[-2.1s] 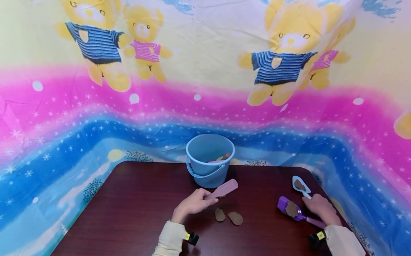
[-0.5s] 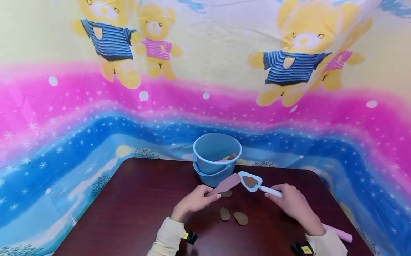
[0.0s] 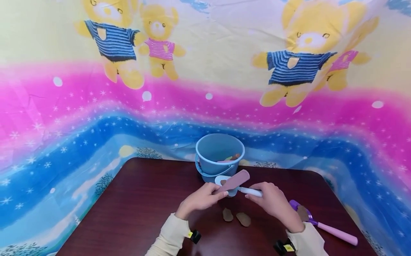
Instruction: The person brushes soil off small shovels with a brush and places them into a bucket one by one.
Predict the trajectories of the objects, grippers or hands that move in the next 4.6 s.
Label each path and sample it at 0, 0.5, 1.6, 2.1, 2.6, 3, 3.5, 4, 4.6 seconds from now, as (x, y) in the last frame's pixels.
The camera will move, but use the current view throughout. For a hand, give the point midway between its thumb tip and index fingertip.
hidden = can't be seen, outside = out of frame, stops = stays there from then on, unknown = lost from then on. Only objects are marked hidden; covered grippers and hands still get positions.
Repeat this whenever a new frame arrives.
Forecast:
pink brush: (234, 181) (234, 179) (226, 178) (225, 178) (221, 176) (219, 176) (218, 174) (226, 178) (237, 181)
light blue shovel: (238, 188) (237, 181) (239, 183) (242, 183) (247, 183) (251, 183) (255, 182) (246, 182) (245, 184)
brown soil piece: (224, 183) (224, 176) (218, 174) (217, 174) hidden hidden hidden (225, 196) (225, 196)
left hand: (225, 199) (224, 196) (217, 193) (216, 193) (213, 192) (212, 191) (212, 191) (217, 194) (230, 198)
right hand: (249, 196) (246, 189) (250, 189) (253, 190) (258, 190) (262, 190) (265, 189) (257, 189) (255, 188)

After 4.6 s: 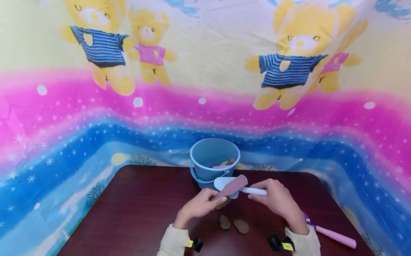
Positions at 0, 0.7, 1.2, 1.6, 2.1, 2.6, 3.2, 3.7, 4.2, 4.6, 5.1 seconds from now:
pink brush: (232, 187) (222, 183) (215, 182) (220, 181) (233, 187) (227, 187) (218, 183) (218, 181) (234, 187) (231, 186) (224, 184)
light blue shovel: (241, 189) (245, 189) (249, 186) (245, 186) (241, 189) (242, 190) (245, 188) (246, 187) (242, 188) (243, 188) (246, 188)
left hand: (225, 205) (214, 201) (209, 199) (212, 200) (226, 206) (219, 204) (210, 201) (211, 199) (227, 206) (224, 205) (217, 202)
right hand: (251, 194) (255, 195) (260, 193) (258, 193) (252, 194) (253, 195) (257, 194) (257, 193) (253, 193) (254, 193) (258, 193)

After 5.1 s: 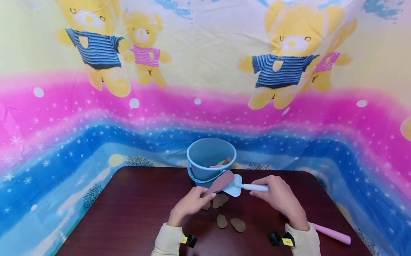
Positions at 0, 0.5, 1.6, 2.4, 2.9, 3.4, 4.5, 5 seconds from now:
pink brush: (220, 183) (212, 180) (202, 174) (208, 172) (221, 178) (226, 181) (211, 172) (224, 178)
light blue shovel: (241, 186) (247, 183) (245, 174) (241, 177) (236, 181) (235, 183) (239, 179) (238, 180)
left hand: (213, 201) (206, 198) (199, 192) (203, 193) (216, 198) (219, 202) (206, 193) (219, 200)
right hand: (253, 191) (258, 189) (258, 180) (252, 185) (247, 190) (245, 189) (249, 187) (247, 187)

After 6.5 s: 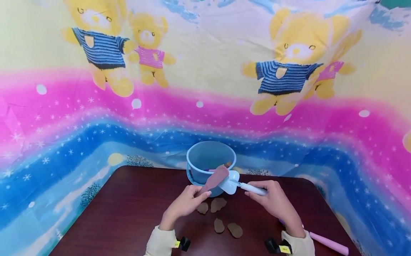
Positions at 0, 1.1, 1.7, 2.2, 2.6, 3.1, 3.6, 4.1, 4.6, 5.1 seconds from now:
pink brush: (215, 179) (221, 185) (211, 180) (215, 178) (227, 185) (220, 183) (211, 180) (212, 183) (216, 186) (216, 188)
light blue shovel: (238, 184) (239, 186) (245, 183) (241, 185) (239, 186) (242, 185) (252, 181) (249, 170) (238, 157) (222, 151)
left hand: (208, 199) (214, 204) (205, 199) (209, 199) (221, 205) (215, 203) (205, 198) (205, 201) (207, 204) (206, 204)
right hand: (248, 191) (248, 193) (254, 190) (250, 191) (247, 192) (252, 192) (261, 188) (257, 177) (247, 162) (231, 155)

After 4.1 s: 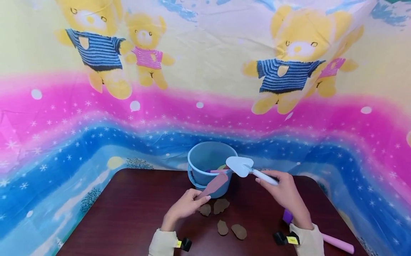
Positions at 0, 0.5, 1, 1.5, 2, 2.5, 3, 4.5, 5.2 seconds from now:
pink brush: (215, 185) (219, 188) (219, 189) (218, 189) (216, 189) (215, 188) (216, 188) (219, 191) (219, 192)
light blue shovel: (252, 171) (240, 157) (224, 152) (218, 158) (216, 161) (216, 164) (217, 164) (220, 169) (220, 169)
right hand: (260, 177) (249, 163) (233, 156) (222, 158) (219, 161) (220, 164) (221, 166) (273, 186) unknown

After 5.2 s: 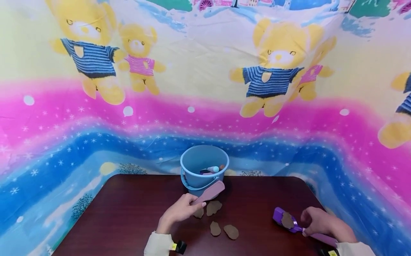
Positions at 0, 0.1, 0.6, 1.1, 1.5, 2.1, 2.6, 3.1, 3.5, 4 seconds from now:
pink brush: (211, 192) (211, 192) (210, 191) (211, 191) (211, 192) (212, 192) (211, 192) (214, 193) (217, 194) (219, 197)
purple shovel with pink handle: (301, 229) (301, 229) (300, 231) (301, 233) (301, 230) (286, 221) (256, 207) (237, 204) (228, 203) (227, 202)
brown soil piece: (287, 220) (287, 220) (288, 220) (289, 219) (288, 219) (274, 211) (245, 201) (226, 198) (220, 200) (217, 192)
left hand: (202, 209) (202, 209) (202, 209) (202, 209) (202, 209) (202, 209) (202, 208) (206, 210) (210, 212) (213, 214)

